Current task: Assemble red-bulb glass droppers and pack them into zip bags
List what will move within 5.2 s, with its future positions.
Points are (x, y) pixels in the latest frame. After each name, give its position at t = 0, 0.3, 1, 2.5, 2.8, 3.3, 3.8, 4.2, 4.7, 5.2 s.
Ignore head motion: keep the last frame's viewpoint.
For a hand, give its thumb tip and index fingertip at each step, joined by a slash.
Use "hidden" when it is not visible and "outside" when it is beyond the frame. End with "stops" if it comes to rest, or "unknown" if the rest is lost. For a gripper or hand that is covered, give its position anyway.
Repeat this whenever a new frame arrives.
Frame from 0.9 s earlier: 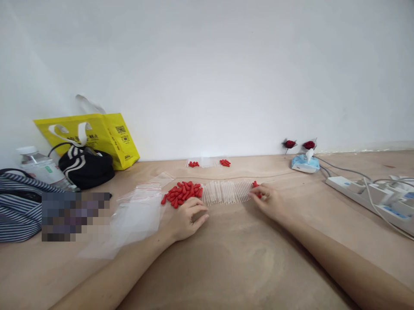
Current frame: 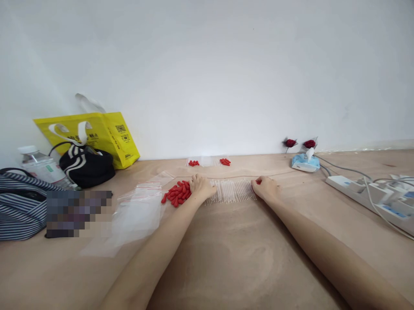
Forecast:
red rubber bulb: (259, 182) (259, 181) (248, 185) (226, 212) (226, 212) (228, 213) stops
clear glass dropper tube: hidden hidden (215, 196) (216, 213) stops
left hand: (215, 186)/(207, 186) (214, 185)/(206, 184) (213, 197)/(213, 199) (214, 214)/(217, 214) (214, 214)/(218, 214) (216, 215)/(220, 215) (217, 214)/(221, 210) (215, 213)/(219, 211) (215, 215)/(219, 218) (215, 214)/(219, 217)
right hand: (254, 181)/(255, 184) (255, 179)/(254, 183) (243, 186)/(241, 187) (224, 216)/(223, 217) (224, 216)/(224, 217) (223, 216)/(222, 216) (226, 213)/(226, 212) (226, 215)/(224, 213) (225, 217)/(225, 217) (224, 218)/(224, 214)

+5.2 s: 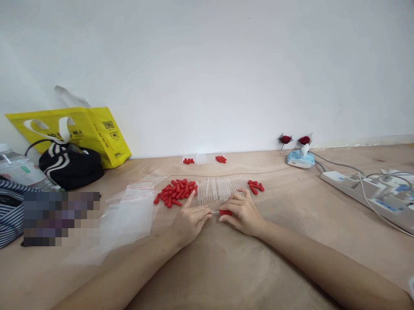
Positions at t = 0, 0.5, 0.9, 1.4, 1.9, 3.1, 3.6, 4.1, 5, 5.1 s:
red rubber bulb: (226, 213) (224, 202) (230, 181) (262, 177) (257, 178) stops
clear glass dropper tube: (212, 213) (212, 207) (226, 196) (269, 186) (266, 190) stops
left hand: (211, 214)/(214, 217) (209, 211)/(211, 212) (209, 211)/(212, 204) (207, 191)/(203, 191) (208, 185)/(204, 185) (200, 212)/(197, 215) (211, 213)/(215, 214) (210, 212)/(212, 215) (213, 217)/(216, 220) (213, 217)/(216, 220)
right hand: (219, 218)/(220, 214) (221, 210)/(222, 199) (226, 186)/(227, 179) (262, 179)/(260, 176) (261, 176)/(263, 177) (228, 212)/(230, 213) (223, 212)/(222, 212) (219, 213)/(219, 215) (218, 220)/(217, 221) (218, 220)/(217, 221)

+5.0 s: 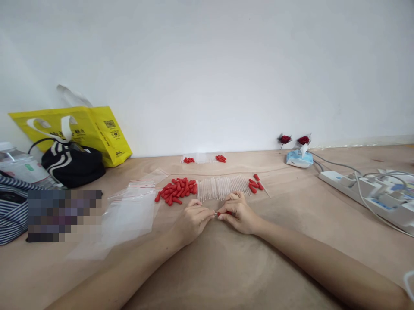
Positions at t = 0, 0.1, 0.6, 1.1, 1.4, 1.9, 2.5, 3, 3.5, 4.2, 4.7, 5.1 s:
red rubber bulb: (221, 214) (223, 214) (225, 211) (223, 213) (222, 213) (223, 210) (224, 190) (262, 175) hidden hidden (260, 177) (260, 177)
clear glass dropper tube: (213, 213) (213, 213) (214, 212) (214, 213) (213, 213) (212, 210) (212, 200) (270, 185) hidden hidden (268, 188) (268, 188)
red rubber bulb: hidden hidden hidden hidden hidden hidden hidden hidden (256, 181) (253, 179) (224, 203) (221, 208)
clear glass dropper tube: hidden hidden hidden hidden hidden hidden hidden hidden hidden (214, 187) (208, 205) (210, 208)
left hand: (213, 214)/(216, 218) (213, 214)/(216, 217) (213, 215)/(216, 212) (210, 214)/(214, 216) (210, 213)/(214, 216) (210, 212)/(215, 215) (210, 207)/(215, 202) (209, 211)/(211, 211) (210, 192)/(208, 191) (214, 185)/(209, 184) (202, 209)/(205, 208) (205, 211)/(210, 209)
right hand: (218, 217)/(217, 219) (217, 217)/(217, 219) (220, 214)/(219, 214) (222, 216)/(221, 215) (221, 215)/(220, 216) (220, 212)/(219, 210) (218, 194)/(214, 193) (261, 177)/(262, 177) (251, 184)/(253, 185) (245, 178)/(247, 180) (221, 206)/(219, 206) (219, 212)/(217, 210)

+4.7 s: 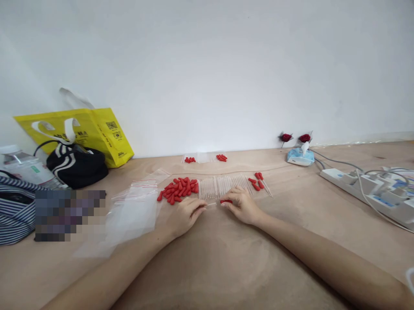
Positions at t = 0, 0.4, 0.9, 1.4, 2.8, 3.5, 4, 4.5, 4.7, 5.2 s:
red rubber bulb: (225, 201) (223, 206) (223, 209) (223, 210) (226, 199) (236, 168) (254, 172) (252, 175) stops
clear glass dropper tube: (209, 204) (211, 206) (213, 209) (214, 210) (215, 205) (232, 185) (260, 183) (260, 187) stops
left hand: (203, 208)/(207, 207) (207, 209)/(211, 208) (206, 209)/(214, 210) (208, 210)/(215, 212) (211, 208)/(213, 211) (211, 208)/(214, 206) (211, 210)/(215, 211) (212, 212)/(216, 212) (211, 212)/(214, 212) (217, 183)/(213, 183)
right hand: (222, 204)/(220, 204) (220, 211)/(218, 208) (219, 211)/(220, 212) (219, 212)/(221, 214) (222, 204)/(221, 201) (233, 175)/(231, 173) (252, 175)/(257, 177) (263, 185)/(268, 187) stops

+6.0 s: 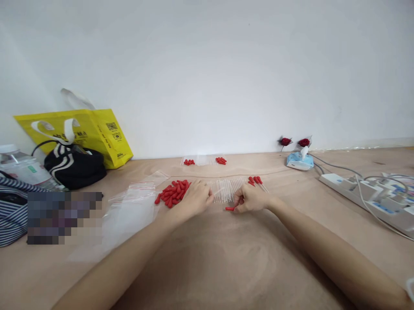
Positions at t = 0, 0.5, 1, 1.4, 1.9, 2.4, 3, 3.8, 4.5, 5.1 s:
red rubber bulb: (230, 209) (230, 217) (225, 208) (225, 210) (228, 216) (226, 215) (231, 214) (230, 203) (258, 173) (253, 179)
clear glass dropper tube: (212, 195) (211, 210) (213, 209) (214, 210) (216, 215) (214, 216) (217, 214) (217, 208) (261, 188) (260, 191)
left hand: (211, 195)/(209, 198) (210, 216)/(209, 213) (210, 211)/(211, 211) (212, 211)/(213, 215) (214, 215)/(217, 220) (214, 215)/(216, 220) (212, 215)/(213, 219) (211, 212)/(209, 222) (214, 215)/(215, 212) (214, 217)/(214, 220)
right hand: (237, 211)/(237, 210) (229, 224)/(227, 215) (225, 211)/(220, 208) (223, 214)/(220, 215) (221, 220)/(222, 221) (218, 220)/(218, 220) (223, 217)/(223, 217) (224, 207)/(224, 200) (254, 177)/(261, 174) (251, 185)/(258, 188)

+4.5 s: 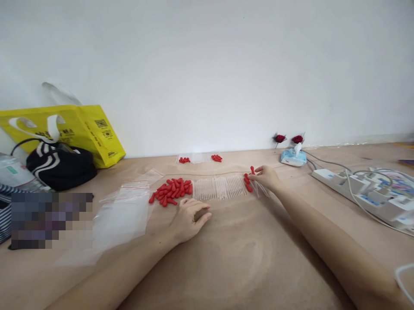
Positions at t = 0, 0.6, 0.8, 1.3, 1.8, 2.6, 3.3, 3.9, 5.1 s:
red rubber bulb: (249, 188) (249, 188) (248, 189) (248, 187) (232, 200) (222, 209) (219, 211) (222, 215) (221, 216)
clear glass dropper tube: hidden hidden hidden hidden (216, 187) (207, 209) (208, 211) (210, 215) (210, 215)
left hand: (209, 214)/(210, 210) (209, 215)/(210, 218) (209, 215)/(210, 218) (213, 192)/(210, 191) (218, 185)/(212, 185) (205, 209)/(206, 211) (206, 212)/(208, 214) (208, 215)/(209, 219) (208, 216)/(209, 220)
right hand: (249, 175)/(256, 172) (246, 182)/(253, 185) (245, 189)/(253, 192) (245, 183)/(250, 188) (232, 203)/(236, 205) (220, 213)/(218, 212) (218, 214)/(214, 215) (217, 219)/(216, 218) (216, 219)/(215, 218)

